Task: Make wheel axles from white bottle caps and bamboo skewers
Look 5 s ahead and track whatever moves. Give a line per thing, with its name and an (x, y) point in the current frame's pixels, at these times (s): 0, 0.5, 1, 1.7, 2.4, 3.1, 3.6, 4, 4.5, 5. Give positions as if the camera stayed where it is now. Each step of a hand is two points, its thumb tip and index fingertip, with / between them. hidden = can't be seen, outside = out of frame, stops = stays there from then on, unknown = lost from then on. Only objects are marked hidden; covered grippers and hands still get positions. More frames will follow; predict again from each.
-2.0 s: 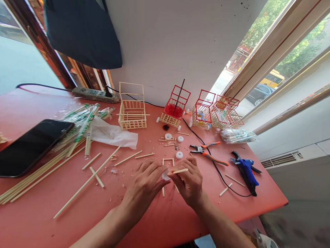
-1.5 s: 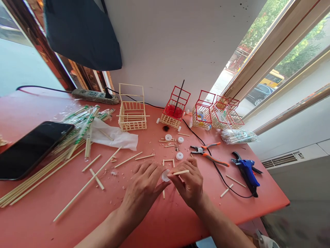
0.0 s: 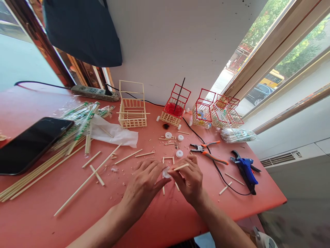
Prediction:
white bottle cap: (167, 173) (166, 174) (166, 174) (167, 173) (166, 175) (166, 174) (166, 175) (174, 167) (177, 160) (167, 169)
short bamboo skewer: (179, 168) (178, 169) (178, 169) (178, 169) (178, 169) (177, 170) (176, 170) (189, 154) (192, 153) (187, 161)
left hand: (171, 177)/(168, 169) (172, 177)/(167, 171) (172, 178)/(167, 173) (173, 179)/(167, 168) (172, 177)/(167, 171) (170, 176)/(168, 172) (171, 177)/(167, 172) (168, 176)/(167, 157) (167, 166)/(170, 160) (168, 170)/(173, 162)
right hand: (171, 168)/(171, 175) (170, 169)/(171, 175) (169, 170)/(170, 176) (171, 170)/(171, 176) (170, 170)/(170, 176) (169, 169)/(171, 177) (169, 170)/(170, 177) (187, 153)/(182, 160) (191, 150)/(185, 155) (181, 162)/(174, 165)

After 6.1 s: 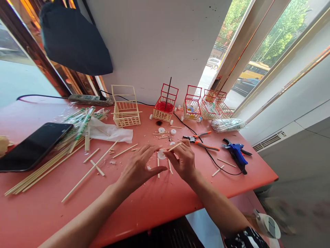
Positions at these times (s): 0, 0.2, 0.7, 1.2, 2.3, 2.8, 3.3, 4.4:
short bamboo skewer: (173, 148) (171, 148) (167, 150) (165, 151) (166, 151) (168, 151) (166, 152) (165, 152)
left hand: (165, 164)/(163, 148) (164, 161)/(161, 151) (162, 160)/(161, 157) (164, 162)/(162, 158) (164, 162)/(162, 158) (163, 162)/(163, 156) (162, 160)/(161, 157) (162, 161)/(161, 154)
right hand: (164, 151)/(165, 157) (162, 151)/(165, 157) (160, 153)/(163, 159) stops

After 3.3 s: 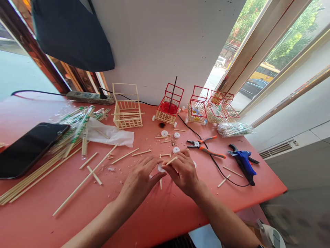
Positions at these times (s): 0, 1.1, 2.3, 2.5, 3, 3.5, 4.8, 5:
short bamboo skewer: (171, 162) (169, 162) (169, 161) (168, 162) (170, 161) (172, 159) (177, 157) (177, 159)
left hand: (165, 169)/(164, 165) (165, 170)/(164, 161) (164, 172)/(162, 169) (164, 173)/(162, 169) (164, 172)/(164, 165) (162, 173)/(166, 166) (163, 175)/(167, 154) (160, 168)/(163, 152)
right hand: (163, 165)/(165, 169) (163, 164)/(164, 170) (161, 166)/(163, 170) (160, 167)/(162, 170) (162, 165)/(163, 170) (165, 164)/(164, 168) (170, 162)/(167, 167) (170, 163)/(166, 168)

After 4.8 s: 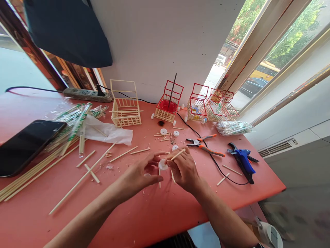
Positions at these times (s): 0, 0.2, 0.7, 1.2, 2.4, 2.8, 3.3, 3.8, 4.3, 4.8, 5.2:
white bottle cap: (163, 165) (162, 165) (161, 169) (161, 169) (160, 168) (162, 165) (174, 156) (169, 158) (165, 163) (165, 161) (161, 164)
short bamboo skewer: (176, 156) (176, 158) (175, 161) (175, 161) (173, 161) (176, 154) (183, 144) (179, 146) (175, 149) (177, 150) (175, 154)
left hand: (162, 174)/(166, 152) (159, 167)/(162, 151) (161, 171)/(165, 165) (162, 172)/(165, 166) (162, 172)/(165, 167) (163, 174)/(165, 155) (161, 164)/(160, 158) (162, 163)/(159, 162) (161, 164)/(161, 164) (164, 168)/(163, 156) (163, 169)/(164, 161)
right hand: (169, 160)/(166, 165) (169, 162)/(165, 167) (166, 163)/(163, 170) (167, 165)/(164, 171) (165, 164)/(164, 170) (170, 158)/(166, 165) (181, 142)/(179, 149) (177, 145)/(174, 151) (173, 147)/(170, 155) (176, 147)/(172, 156) (168, 158)/(164, 165)

